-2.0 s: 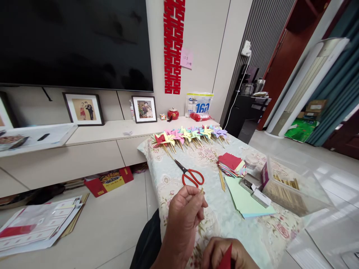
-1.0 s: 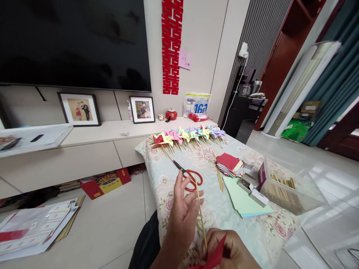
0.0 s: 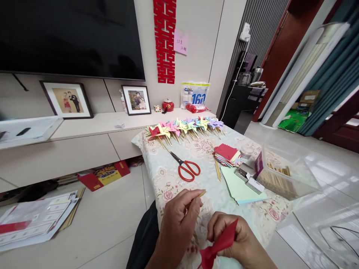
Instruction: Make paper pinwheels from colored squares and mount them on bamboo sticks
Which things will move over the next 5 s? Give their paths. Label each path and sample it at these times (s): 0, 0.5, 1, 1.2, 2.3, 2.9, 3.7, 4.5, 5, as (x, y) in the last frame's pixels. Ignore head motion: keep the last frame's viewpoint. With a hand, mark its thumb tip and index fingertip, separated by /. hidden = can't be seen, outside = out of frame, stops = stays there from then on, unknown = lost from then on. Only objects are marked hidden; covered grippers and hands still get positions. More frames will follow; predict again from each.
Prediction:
red paper pinwheel head: (216, 248) (213, 249) (212, 249) (215, 248) (223, 236) (223, 236) (224, 233) (224, 230) (221, 229)
bamboo stick: (188, 205) (186, 203) (192, 208) (193, 210) (195, 222) (196, 223) (194, 219) (199, 224) (205, 220)
left hand: (199, 199)/(207, 193) (197, 198)/(202, 200) (199, 195)/(202, 203) (199, 194)/(202, 203) (212, 215)/(211, 222) (212, 217)/(210, 224) (205, 213)/(209, 217) (210, 217)/(215, 221) (222, 224)/(210, 218)
right hand: (214, 257)/(215, 246) (210, 257)/(212, 248) (208, 257)/(212, 250) (212, 252)/(214, 250) (219, 217)/(217, 226) (216, 219)/(218, 229) (217, 217)/(217, 225) stops

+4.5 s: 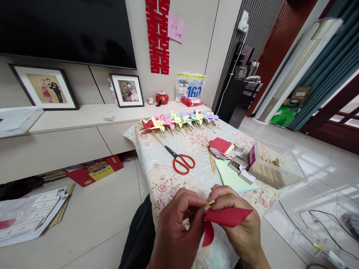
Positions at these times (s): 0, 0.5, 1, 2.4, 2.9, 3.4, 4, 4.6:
red paper pinwheel head: (218, 220) (215, 218) (216, 223) (228, 232) (227, 231) (228, 227) stops
bamboo stick: (194, 215) (200, 211) (202, 213) (189, 221) (189, 223) (191, 223) (188, 224) (189, 224)
left hand: (204, 207)/(209, 211) (216, 214)/(205, 209) (210, 209)/(204, 211) (205, 215)/(211, 225) (206, 217)/(213, 226) (207, 219)/(215, 228) (203, 223)/(215, 226) (202, 222)/(216, 225)
right hand: (210, 209)/(211, 214) (210, 207)/(211, 215) (212, 210)/(212, 218) (218, 220)/(221, 228) (216, 219)/(220, 226) (218, 220)/(223, 220) (219, 217)/(218, 219) (220, 223)/(217, 219)

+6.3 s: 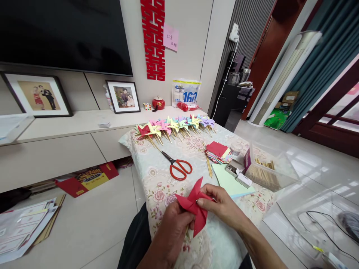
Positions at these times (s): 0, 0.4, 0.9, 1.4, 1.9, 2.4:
red paper pinwheel head: (196, 203) (194, 200) (193, 200) (199, 204) (192, 198) (190, 198)
left hand: (198, 216)/(196, 213) (196, 214)/(192, 209) (195, 212)/(192, 209) (197, 208)/(198, 210) (195, 209)/(191, 208) (196, 208)/(195, 203)
right hand: (198, 201)/(200, 203) (208, 202)/(199, 190) (210, 198)/(205, 187) (199, 195)/(203, 204) (208, 196)/(202, 186) (208, 203)/(203, 200)

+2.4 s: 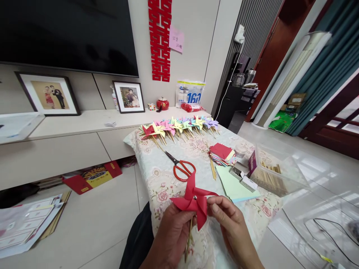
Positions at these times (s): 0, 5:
red paper pinwheel head: (194, 200) (192, 123)
right hand: (213, 205)/(207, 203) (206, 161)/(202, 159)

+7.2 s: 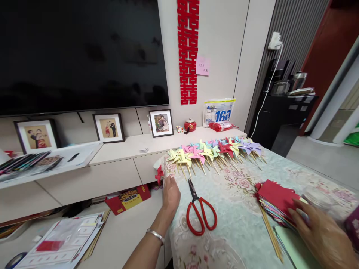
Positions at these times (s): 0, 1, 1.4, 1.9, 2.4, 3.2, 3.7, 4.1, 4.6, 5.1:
red-handled scissors: (197, 203) (201, 212) (215, 227) (216, 227) (215, 227) (215, 226) (215, 226) (215, 226) (215, 225) (221, 244)
red pinwheel on a stick: (159, 175) (182, 168) (186, 163) (182, 158) (178, 162) (179, 157) stops
left hand: (170, 187)/(175, 179) (197, 199)/(202, 187) (204, 202)/(208, 190) (198, 188)/(201, 180) (188, 184)/(192, 181) (187, 175)/(187, 183) (189, 175)/(187, 182) (187, 175)/(186, 182) (181, 180)/(184, 185) (193, 199)/(192, 201)
right hand: (291, 212)/(289, 205) (212, 245)/(203, 232) (225, 242)/(225, 248) (224, 240)/(224, 248) (224, 240)/(226, 248) (221, 238)/(225, 250) (221, 237)/(225, 249) (222, 239)/(225, 249) (227, 253)/(225, 244) outside/(235, 256)

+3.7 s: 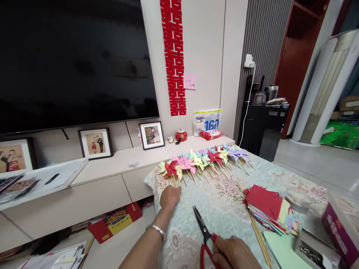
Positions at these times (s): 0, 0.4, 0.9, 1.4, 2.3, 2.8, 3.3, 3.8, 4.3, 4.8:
red-handled scissors: (208, 240) (208, 240) (207, 238) (214, 259) outside outside stops
red paper square: (264, 201) (264, 201) (264, 201) (264, 201) (264, 201) (264, 201) (263, 199) (261, 196) (261, 196) (259, 195)
left hand: (179, 187)/(178, 195) (178, 188)/(177, 194) (172, 193)/(175, 199) (183, 212)/(183, 215) (185, 213)/(185, 217) (228, 215)/(229, 213) stops
right hand: (212, 251)/(217, 263) (213, 253)/(217, 264) (219, 268)/(217, 258) outside outside (289, 214)/(278, 204) (286, 219)/(274, 203) (277, 211)/(270, 208) (277, 217)/(264, 200) (269, 208)/(264, 206)

